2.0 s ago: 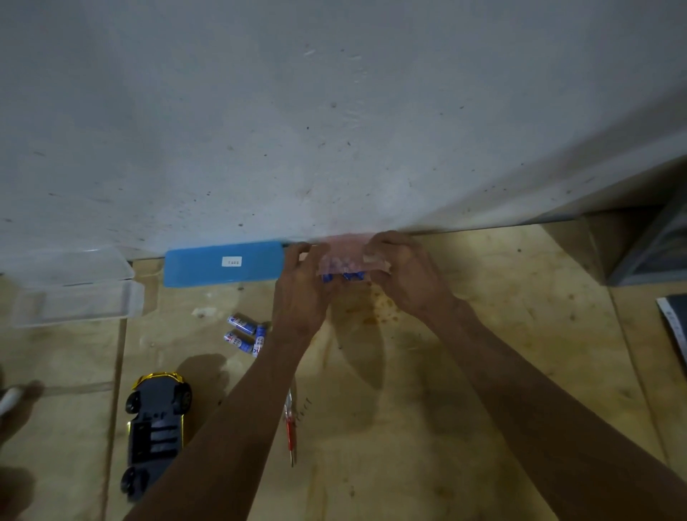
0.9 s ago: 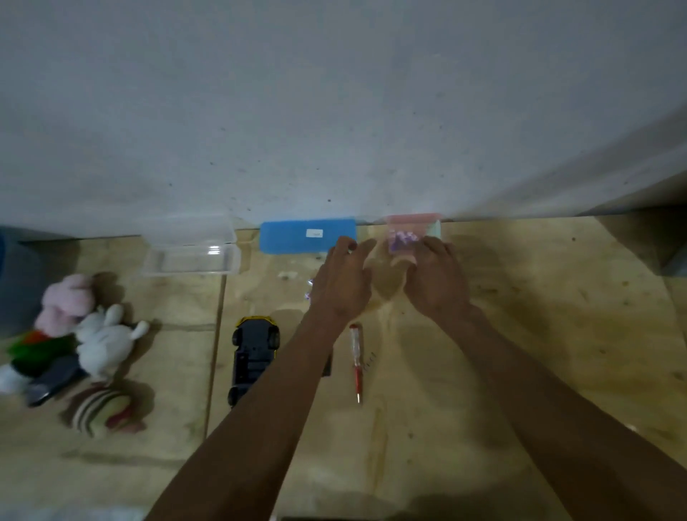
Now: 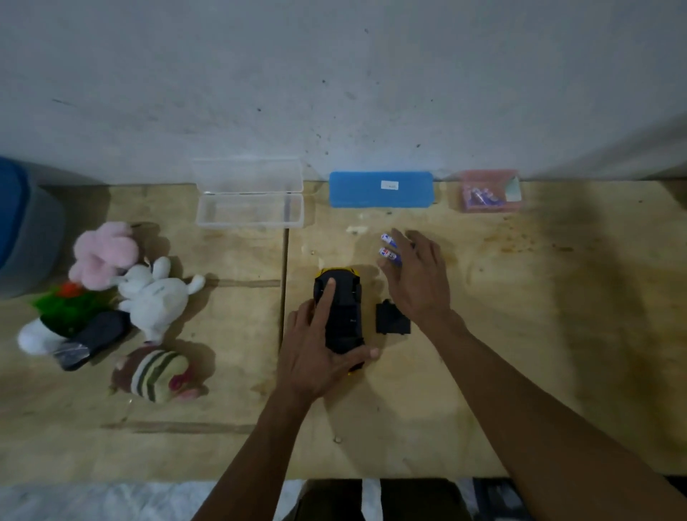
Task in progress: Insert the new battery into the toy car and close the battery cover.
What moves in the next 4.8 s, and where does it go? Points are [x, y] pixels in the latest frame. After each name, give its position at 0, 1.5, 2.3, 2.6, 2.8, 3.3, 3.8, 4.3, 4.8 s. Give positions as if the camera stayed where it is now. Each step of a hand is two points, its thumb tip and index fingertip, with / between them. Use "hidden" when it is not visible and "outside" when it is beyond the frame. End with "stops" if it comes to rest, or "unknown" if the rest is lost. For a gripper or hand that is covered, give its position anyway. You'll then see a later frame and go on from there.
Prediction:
yellow toy car: [340, 315] [332, 298] [306, 362] [299, 348] [300, 345] [284, 338] [280, 341] [289, 348] [290, 342]
blue and white battery: [390, 241] [402, 260] [307, 312] [293, 324] [288, 325] [272, 314] [272, 322] [275, 326] [274, 320]
blue and white battery: [390, 255] [411, 276] hidden hidden hidden hidden [303, 344] [299, 332] [269, 343]
left hand: [377, 350]/[326, 278] [376, 356]/[318, 247] [371, 449]/[290, 281] [346, 422]/[276, 275] [350, 419]/[277, 271] [337, 417]/[261, 261] [338, 440]/[265, 260] [343, 437]/[276, 265] [341, 425]/[270, 262]
right hand: [387, 258]/[397, 234] [407, 237]/[391, 247] [294, 274]/[314, 279] [280, 303]/[305, 294] [273, 311]/[312, 290] [278, 308]/[302, 307] [266, 234]/[271, 281] [288, 267]/[279, 270] [278, 334]/[291, 310]

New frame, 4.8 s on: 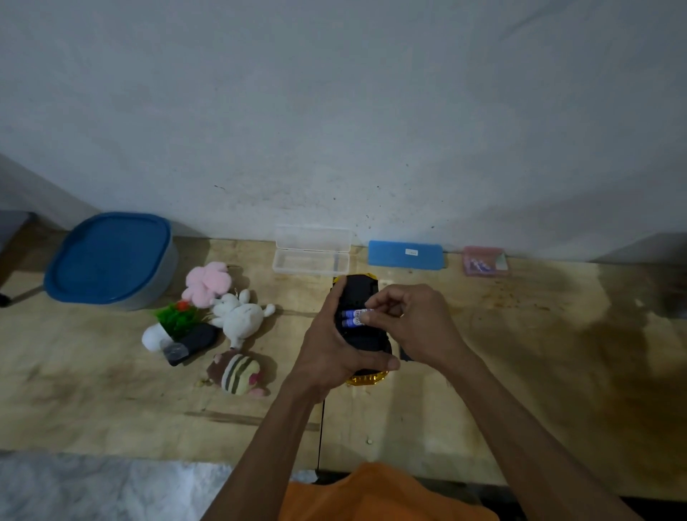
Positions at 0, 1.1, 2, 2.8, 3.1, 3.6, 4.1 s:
yellow toy car: [362, 328] [358, 329] [352, 323] [343, 329] [345, 324] stops
blue and white battery: [353, 314] hidden hidden [341, 316] [341, 310] stops
blue and white battery: [354, 322] [349, 308] hidden [342, 326] [341, 320] stops
blue and white battery: hidden hidden hidden [388, 319] [372, 313] [365, 316] [341, 326]
left hand: [395, 373]/[351, 282] [393, 378]/[360, 284] [385, 374]/[354, 276] [377, 376]/[343, 288] [375, 369]/[342, 280] [376, 368]/[343, 279] [369, 368]/[340, 281]
right hand: [361, 317]/[366, 305] [347, 314]/[343, 299] [340, 314]/[331, 309] [380, 301]/[381, 286] [361, 298]/[360, 284] [356, 317]/[358, 308] [351, 322]/[356, 310]

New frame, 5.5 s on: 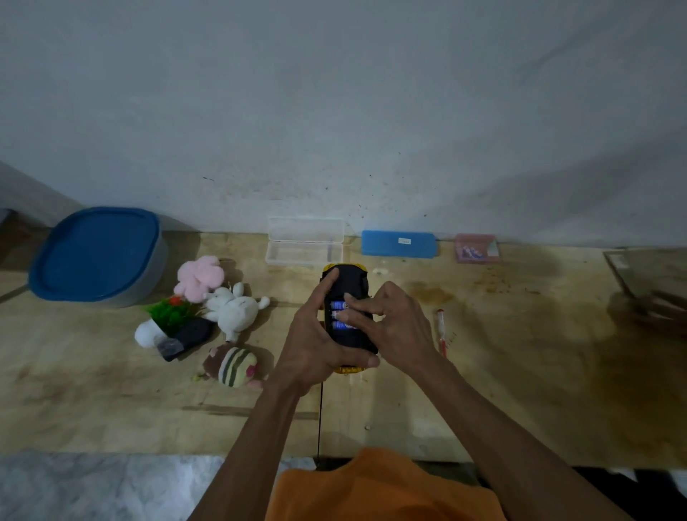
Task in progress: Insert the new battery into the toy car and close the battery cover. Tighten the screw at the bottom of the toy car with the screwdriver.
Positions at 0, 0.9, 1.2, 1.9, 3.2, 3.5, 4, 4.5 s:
yellow toy car: [348, 317] [368, 342] [369, 341] [357, 339] [358, 320] [357, 319] [358, 323] [365, 317]
blue and white battery: [338, 305] [366, 333] [366, 332] [354, 330] hidden hidden hidden hidden
blue and white battery: [337, 315] [368, 340] [368, 339] [356, 337] hidden hidden hidden hidden
blue and white battery: [342, 324] [371, 347] [372, 347] [360, 345] hidden hidden hidden hidden
black battery cover: hidden [413, 330] [410, 332] [409, 332] [358, 314] [357, 315] [357, 318] [369, 311]
left hand: [375, 370]/[343, 276] [398, 375]/[355, 312] [399, 371]/[354, 311] [388, 373]/[344, 308] [385, 371]/[352, 280] [385, 370]/[353, 279] [384, 374]/[354, 283] [356, 305]/[352, 274]
right hand: [341, 310]/[345, 293] [409, 331]/[418, 317] [407, 337]/[418, 327] [413, 319]/[412, 322] [362, 302]/[362, 288] [360, 302]/[360, 291] [361, 312]/[359, 299] [377, 300]/[375, 290]

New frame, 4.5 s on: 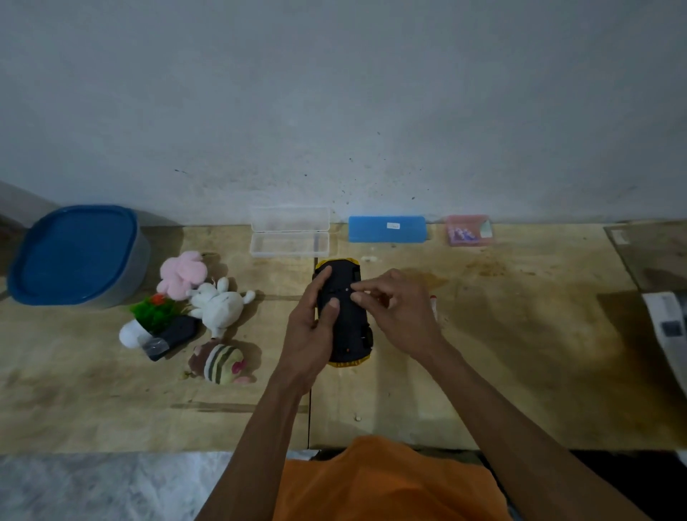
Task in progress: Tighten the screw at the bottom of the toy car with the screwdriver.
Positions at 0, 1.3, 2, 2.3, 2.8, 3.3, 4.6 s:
red and clear screwdriver: [434, 307] [387, 255] [369, 255] [370, 256] [359, 261] stops
left hand: [334, 299]/[330, 267] [355, 304]/[348, 271] [339, 304]/[331, 269] [339, 304]/[331, 269] [340, 305]/[332, 270] [342, 304]/[333, 269] [343, 312]/[334, 276]
right hand: [356, 293]/[354, 283] [400, 237]/[402, 224] [380, 241]/[386, 211] [382, 241]/[389, 210] [365, 246]/[361, 215] [364, 244]/[361, 213] [354, 249]/[357, 218]

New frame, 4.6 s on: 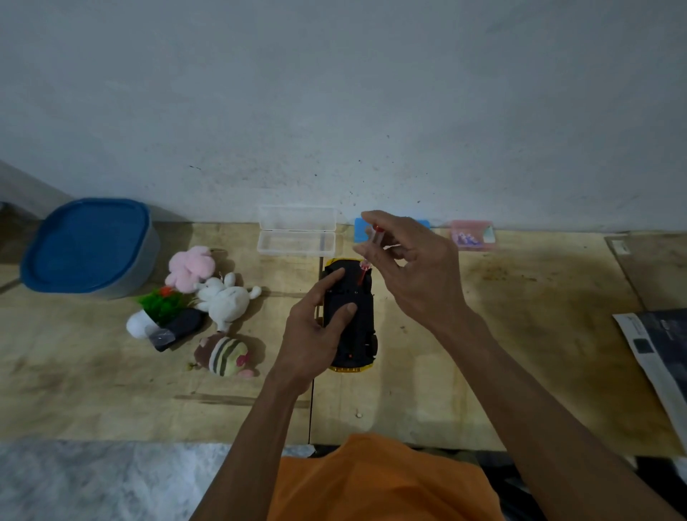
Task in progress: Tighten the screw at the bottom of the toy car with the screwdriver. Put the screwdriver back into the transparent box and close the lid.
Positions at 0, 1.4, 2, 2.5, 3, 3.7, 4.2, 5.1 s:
yellow toy car: [350, 315] [335, 332] [336, 315] [356, 297] [375, 305] [395, 314] [401, 325] [366, 332]
black battery cover: [351, 310] [335, 326] [336, 311] hidden hidden hidden hidden hidden
red and clear screwdriver: [369, 256] [400, 269] [434, 289] [476, 279] [496, 275] [496, 273] [454, 277] [281, 224]
left hand: [350, 304]/[342, 270] [347, 335]/[318, 279] [335, 305]/[312, 270] [360, 312]/[355, 279] [379, 323]/[373, 290] [408, 330]/[396, 306] [390, 315]/[370, 299] [273, 248]/[261, 229]
right hand: [364, 240]/[369, 212] [411, 251]/[426, 230] [449, 272]/[465, 255] [489, 262]/[499, 247] [505, 257]/[515, 241] [503, 258]/[510, 241] [459, 259]/[467, 246] [288, 227]/[283, 220]

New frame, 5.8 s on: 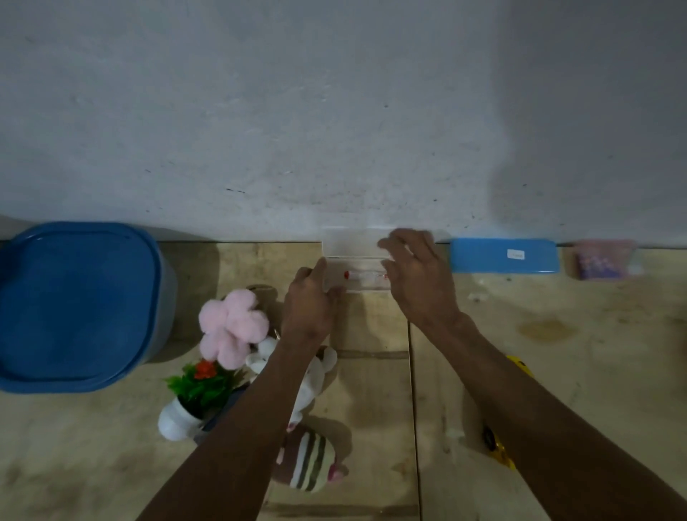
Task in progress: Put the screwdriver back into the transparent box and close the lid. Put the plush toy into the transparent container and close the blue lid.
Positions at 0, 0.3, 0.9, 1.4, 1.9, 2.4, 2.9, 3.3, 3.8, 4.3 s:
transparent hinged box: [370, 274] [374, 273] [369, 274] [371, 253] [375, 253] stops
left hand: [338, 283]/[325, 257] [339, 284]/[322, 257] [342, 297]/[344, 271] [348, 269]/[342, 260] [348, 280]/[345, 254] [284, 492]/[272, 458] [27, 467]/[3, 436] outside outside [10, 323]/outside
right hand: [391, 265]/[385, 244] [404, 268]/[402, 230] [406, 301]/[399, 280] [408, 286]/[398, 265] [398, 283]/[391, 252] [320, 450]/[315, 413] [133, 419]/[138, 380] [96, 329]/[129, 293] [112, 314]/[164, 285] [116, 320]/[161, 282]

